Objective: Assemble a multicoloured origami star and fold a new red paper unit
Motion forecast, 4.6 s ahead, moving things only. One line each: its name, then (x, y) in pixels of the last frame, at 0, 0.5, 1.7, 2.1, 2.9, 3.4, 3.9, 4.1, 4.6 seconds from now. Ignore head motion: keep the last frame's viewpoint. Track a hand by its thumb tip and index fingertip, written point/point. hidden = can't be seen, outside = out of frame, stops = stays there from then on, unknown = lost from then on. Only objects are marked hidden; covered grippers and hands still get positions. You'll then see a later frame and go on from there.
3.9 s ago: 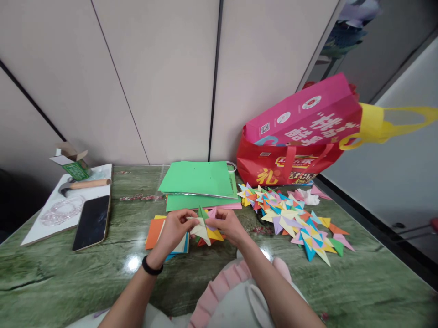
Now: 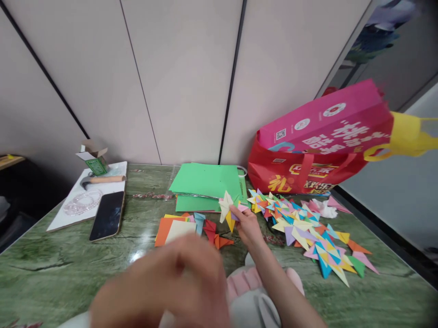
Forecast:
multicoloured origami star: (231, 210) (232, 207) (227, 208) (229, 208) (225, 210) (222, 213) (220, 214) stops
red folded paper unit: (209, 228) (209, 228) (211, 211) (212, 214) (213, 218) (212, 220) stops
right hand: (230, 207)/(231, 206) (233, 205)/(235, 205) (228, 206)/(231, 211) (230, 206)/(234, 213) (227, 209)/(230, 216) (221, 211)/(225, 217) (219, 213)/(223, 218) stops

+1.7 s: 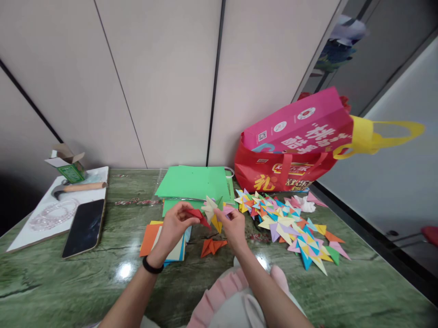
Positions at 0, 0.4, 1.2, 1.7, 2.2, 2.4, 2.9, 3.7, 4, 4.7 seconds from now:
multicoloured origami star: (215, 211) (216, 212) (212, 214) (209, 217) (207, 219) (207, 219) (206, 220) stops
red folded paper unit: (198, 216) (199, 220) (200, 223) (199, 225) stops
left hand: (201, 220)/(193, 210) (201, 221)/(194, 210) (197, 221)/(195, 220) (198, 221)/(193, 211) stops
right hand: (215, 210)/(218, 214) (217, 209)/(222, 216) (213, 213)/(217, 220) (208, 216)/(213, 221) (207, 217)/(211, 222) (207, 218)/(210, 221) (206, 219)/(209, 223) (206, 218)/(206, 215) stops

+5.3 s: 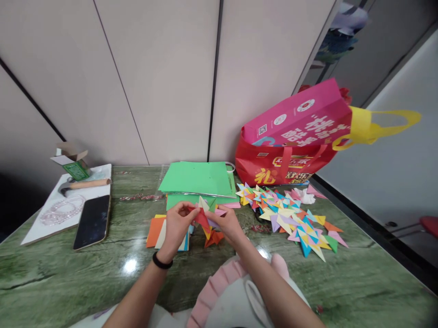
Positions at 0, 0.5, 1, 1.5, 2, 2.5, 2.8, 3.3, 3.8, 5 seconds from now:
left hand: (201, 208)/(195, 209) (201, 211)/(196, 211) (203, 214)/(203, 212) (202, 211)/(201, 213) (201, 216)/(201, 213) (199, 218)/(201, 217) (197, 214)/(196, 215) (198, 213)/(202, 215) (197, 214)/(200, 216) (201, 213)/(198, 213)
right hand: (206, 214)/(206, 210) (205, 217)/(206, 214) (204, 218)/(207, 215) (205, 218)/(209, 216) (205, 218)/(211, 218) (204, 219)/(207, 217) (203, 221)/(205, 218) stops

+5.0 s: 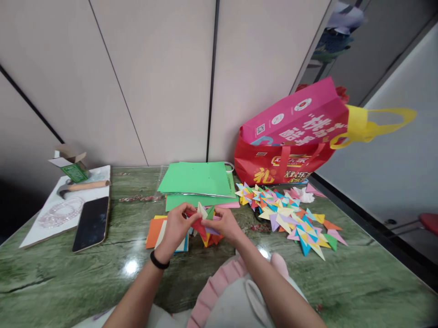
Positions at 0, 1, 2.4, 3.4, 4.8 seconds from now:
multicoloured origami star: (204, 220) (205, 222) (215, 208) stops
red folded paper unit: (198, 224) (197, 220) (210, 202) (209, 204) (205, 205)
left hand: (200, 214)/(197, 214) (207, 216)/(203, 219) (199, 211)/(192, 210) (194, 203)/(191, 194) (198, 211)/(192, 207)
right hand: (202, 223)/(203, 217) (202, 224)/(203, 216) (215, 205)/(221, 208) (215, 205)/(221, 209) (209, 208)/(212, 207)

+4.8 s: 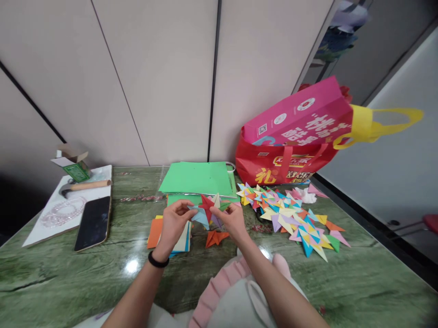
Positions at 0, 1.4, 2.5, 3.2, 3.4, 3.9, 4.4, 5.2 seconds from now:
left hand: (199, 210)/(194, 206) (203, 212)/(199, 209) (203, 211)/(202, 208) (204, 210)/(200, 213) stops
right hand: (211, 208)/(214, 207) (210, 211)/(212, 209) (210, 210)/(212, 211) (208, 212)/(209, 209) (209, 213)/(209, 209) (208, 214)/(208, 211) (207, 217)/(207, 214) (207, 214)/(210, 211)

